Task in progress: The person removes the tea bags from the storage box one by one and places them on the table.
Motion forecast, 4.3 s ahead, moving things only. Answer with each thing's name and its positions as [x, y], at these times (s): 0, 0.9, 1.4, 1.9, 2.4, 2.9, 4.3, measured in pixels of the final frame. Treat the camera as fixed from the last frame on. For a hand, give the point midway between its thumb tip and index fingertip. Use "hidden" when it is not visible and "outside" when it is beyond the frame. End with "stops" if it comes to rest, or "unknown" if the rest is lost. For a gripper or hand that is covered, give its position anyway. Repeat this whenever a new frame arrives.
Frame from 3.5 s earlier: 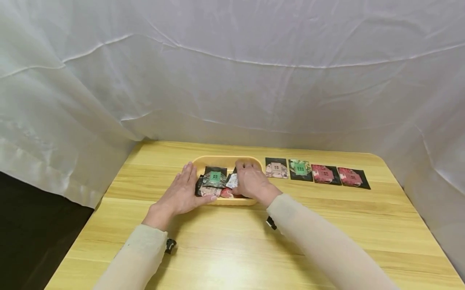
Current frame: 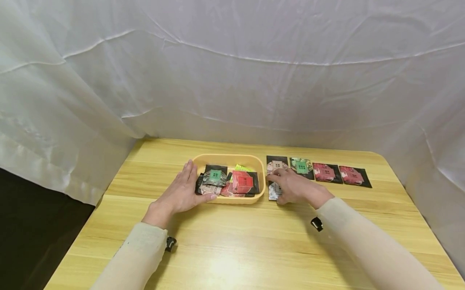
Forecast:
right hand: [273, 188] [272, 184] [260, 171] [241, 182] [240, 184] [240, 186] [242, 174]

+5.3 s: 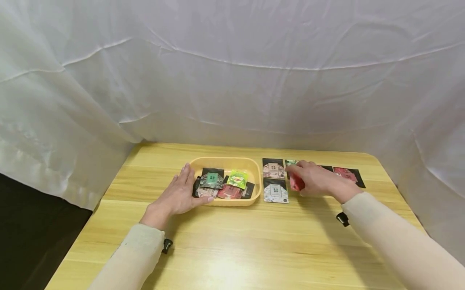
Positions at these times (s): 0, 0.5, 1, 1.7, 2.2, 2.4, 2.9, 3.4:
bright red and black tea bag: [297, 181] [300, 188] [298, 190] stops
right hand: [293, 180] [298, 187] [296, 191] [293, 191] [293, 191] [293, 191] [288, 183] [257, 169]

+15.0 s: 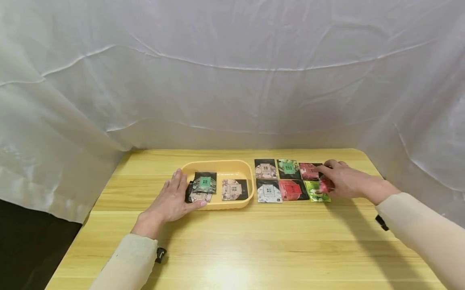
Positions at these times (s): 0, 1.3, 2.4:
pinkish red and black tea bag: [327, 184] [341, 196] [338, 202]
right hand: [320, 181] [334, 195] [288, 176]

